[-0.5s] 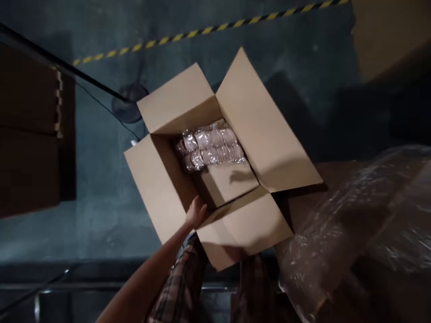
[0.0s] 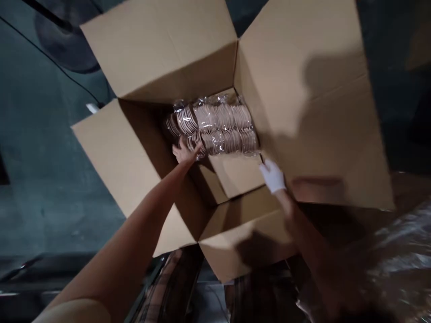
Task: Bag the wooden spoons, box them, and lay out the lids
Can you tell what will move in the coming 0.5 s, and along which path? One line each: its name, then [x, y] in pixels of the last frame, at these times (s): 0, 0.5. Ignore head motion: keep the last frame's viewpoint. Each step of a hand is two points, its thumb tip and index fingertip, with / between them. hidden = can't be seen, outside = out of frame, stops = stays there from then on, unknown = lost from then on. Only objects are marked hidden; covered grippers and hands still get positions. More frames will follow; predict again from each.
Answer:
right hand: [261, 164]/[260, 164] [245, 151]/[249, 151]

